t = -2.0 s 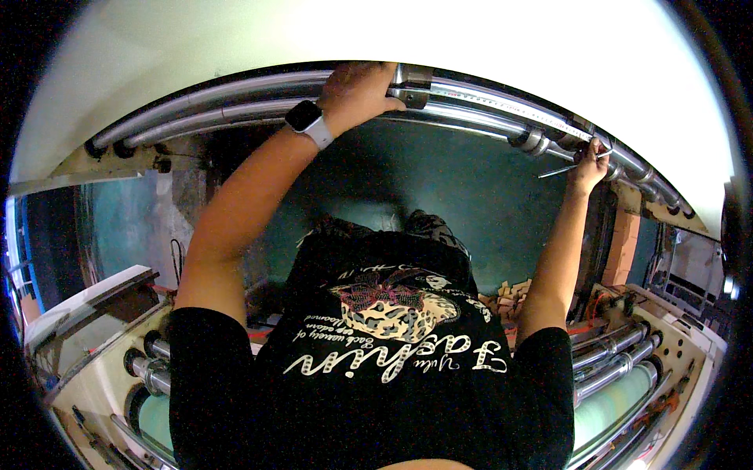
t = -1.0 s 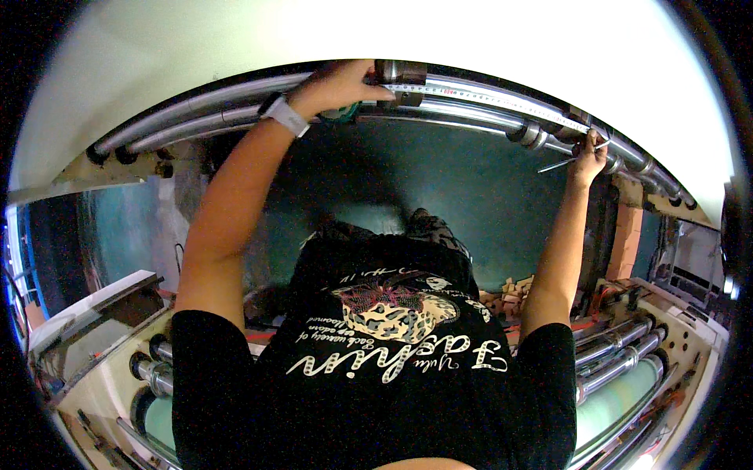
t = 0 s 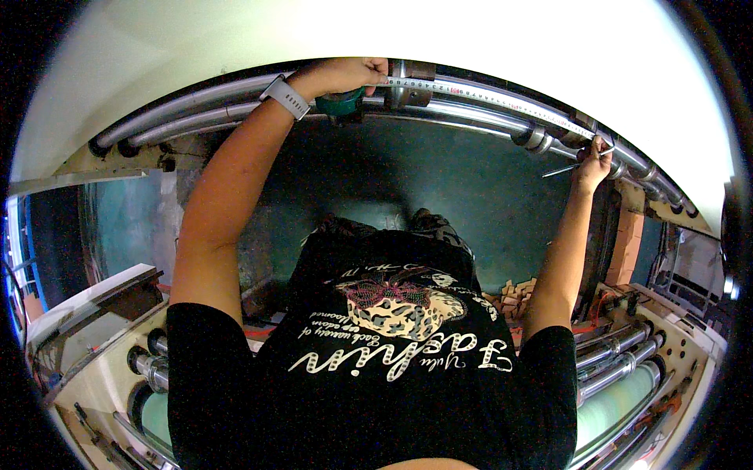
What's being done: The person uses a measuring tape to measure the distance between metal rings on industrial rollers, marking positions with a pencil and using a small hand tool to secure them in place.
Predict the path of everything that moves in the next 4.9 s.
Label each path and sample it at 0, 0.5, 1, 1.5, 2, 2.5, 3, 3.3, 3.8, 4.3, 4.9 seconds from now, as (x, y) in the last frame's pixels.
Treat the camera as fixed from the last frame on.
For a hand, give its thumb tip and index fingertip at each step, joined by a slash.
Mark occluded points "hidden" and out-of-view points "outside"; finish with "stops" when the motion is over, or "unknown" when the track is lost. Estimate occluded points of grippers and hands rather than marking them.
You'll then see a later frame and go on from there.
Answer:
green tape measure with white blade: (340, 103) (342, 104) (384, 122) (281, 217) (274, 231) (269, 233) (243, 243) (232, 224) (217, 218) (236, 240) (245, 270)
metal hex keys: (578, 166) (580, 168) (562, 184) (473, 144) (442, 95) (446, 98) (435, 138) (448, 123) (460, 121) (486, 123) (441, 140)
left hand: (388, 81)/(381, 85) (389, 85)/(380, 87) (372, 122)/(366, 125) (292, 206)/(291, 206) (285, 220)/(281, 220) (281, 222)/(279, 221) (254, 228)/(253, 224) (243, 214)/(243, 213) (225, 213)/(225, 207) (245, 236)/(245, 227) (253, 253)/(252, 248)
right hand: (598, 137)/(596, 140) (595, 139)/(594, 142) (569, 152)/(567, 153) (452, 120)/(442, 113) (444, 101)/(432, 93) (445, 107)/(435, 97) (434, 111)/(448, 108) (453, 111)/(455, 105) (443, 101)/(450, 108) (440, 112)/(444, 119) (417, 146)/(412, 141)

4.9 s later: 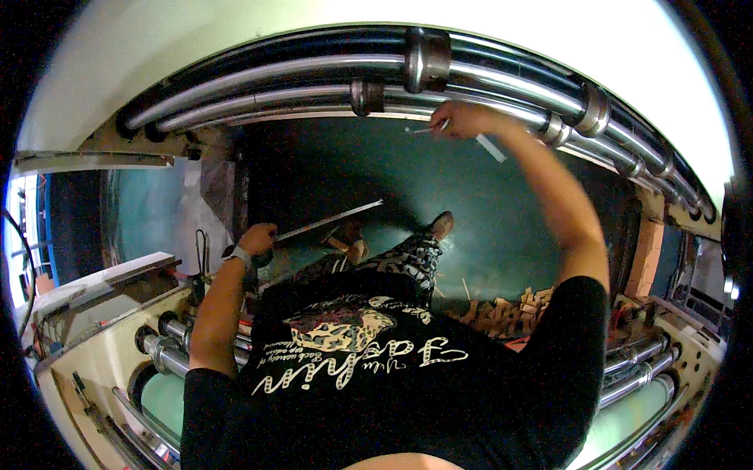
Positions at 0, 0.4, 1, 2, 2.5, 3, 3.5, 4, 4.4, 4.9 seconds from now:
green tape measure with white blade: (264, 254) (235, 266) (230, 258) (237, 255) (234, 254) (212, 259) (219, 250) (208, 247) (216, 238) hidden
metal hex keys: (461, 129) (405, 132) (410, 132) (396, 125) (353, 131) (366, 132) (365, 129) (392, 130) (398, 130) (401, 129)
steel and bronze roller ring: (367, 96) (367, 96) (367, 96) (367, 96) (374, 98) (383, 95) stops
left hand: (273, 237)/(272, 233) (243, 248)/(243, 244) (243, 239)/(241, 237) (249, 238)/(248, 234) (241, 243)/(241, 236) (221, 241)/(219, 241) (230, 231)/(228, 230) (217, 225)/(217, 227) (232, 213)/(229, 218) (324, 149)/(313, 126)
right hand: (438, 134)/(434, 130) (397, 133)/(396, 133) (400, 133)/(402, 133) (390, 125)/(397, 126) (370, 118)/(366, 119) (380, 118)/(380, 115) (375, 120)/(371, 120) (389, 121)/(390, 132) (392, 125)/(397, 133) (399, 132)/(398, 129)

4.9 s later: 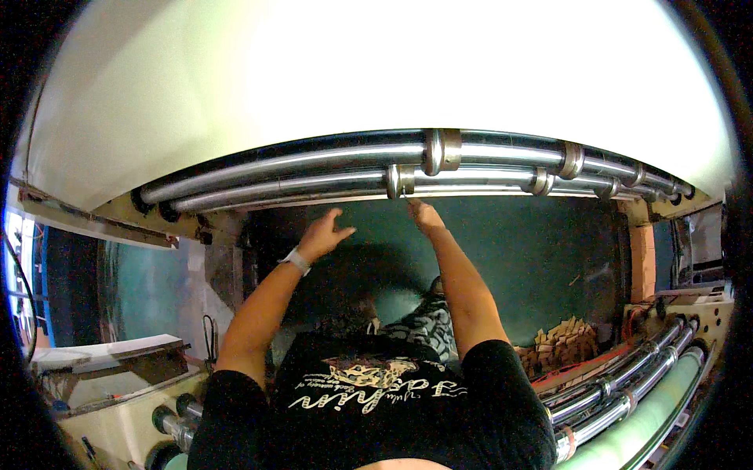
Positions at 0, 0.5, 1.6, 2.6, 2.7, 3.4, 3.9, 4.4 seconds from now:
metal hex keys: (413, 207) (423, 225) (484, 261) (445, 205) (445, 204) (432, 221) (566, 205) (564, 197)
steel and bronze roller ring: (400, 180) (404, 183) (440, 180) (436, 176) (436, 175) (437, 182) stops
left hand: (353, 231)/(339, 210) (393, 196)/(384, 173) (442, 187)/(421, 168) (440, 187)/(418, 164) (440, 186)/(417, 163) (448, 238)/(426, 186) (406, 198)/(402, 200) (409, 180)/(403, 181)
right hand: (412, 210)/(410, 207) (429, 231)/(424, 227) (476, 268)/(474, 277) (438, 181)/(433, 194) (438, 180)/(433, 193) (427, 241)/(422, 231) (560, 190)/(562, 198) (563, 182)/(564, 186)

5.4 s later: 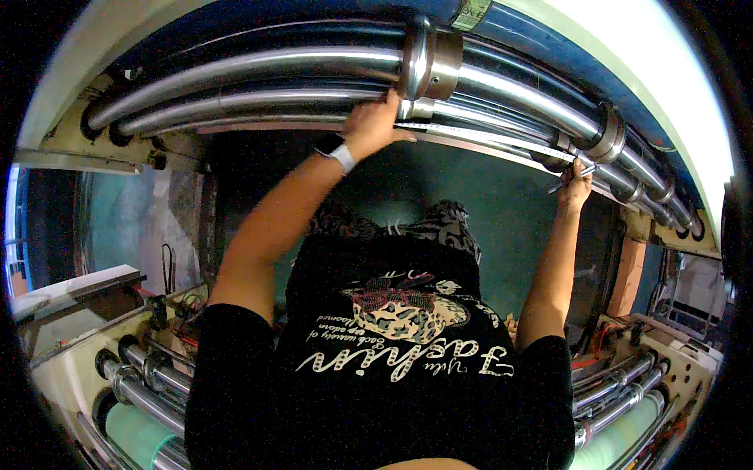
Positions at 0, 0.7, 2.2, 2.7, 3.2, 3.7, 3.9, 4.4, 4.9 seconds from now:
green tape measure with white blade: (412, 126) (433, 128) (433, 126) (434, 126) (430, 123) (349, 123) stops
left hand: (409, 134)/(389, 95) (414, 124)/(395, 96) (414, 127)/(391, 94) (413, 123)/(393, 90) (408, 126)/(392, 93) (388, 105)/(388, 108) stops

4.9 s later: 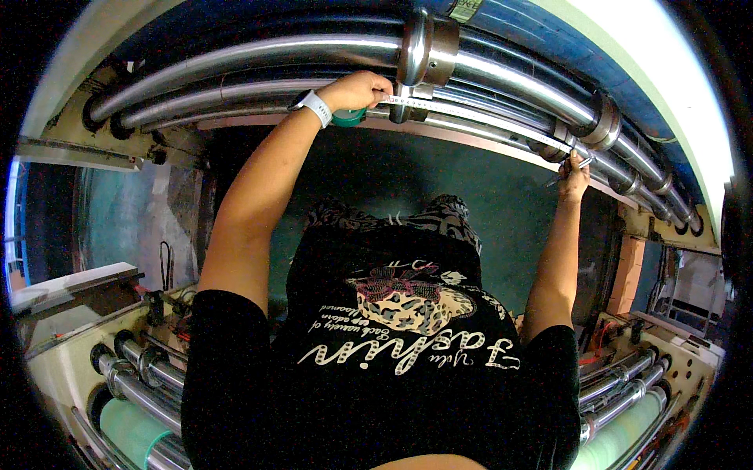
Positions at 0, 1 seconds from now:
green tape measure with white blade: (348, 116) (305, 193)
metal hex keys: (573, 170) (509, 195)
left hand: (386, 99)/(386, 102) (329, 178)/(329, 174)
right hand: (574, 150)/(573, 154) (504, 169)/(499, 177)

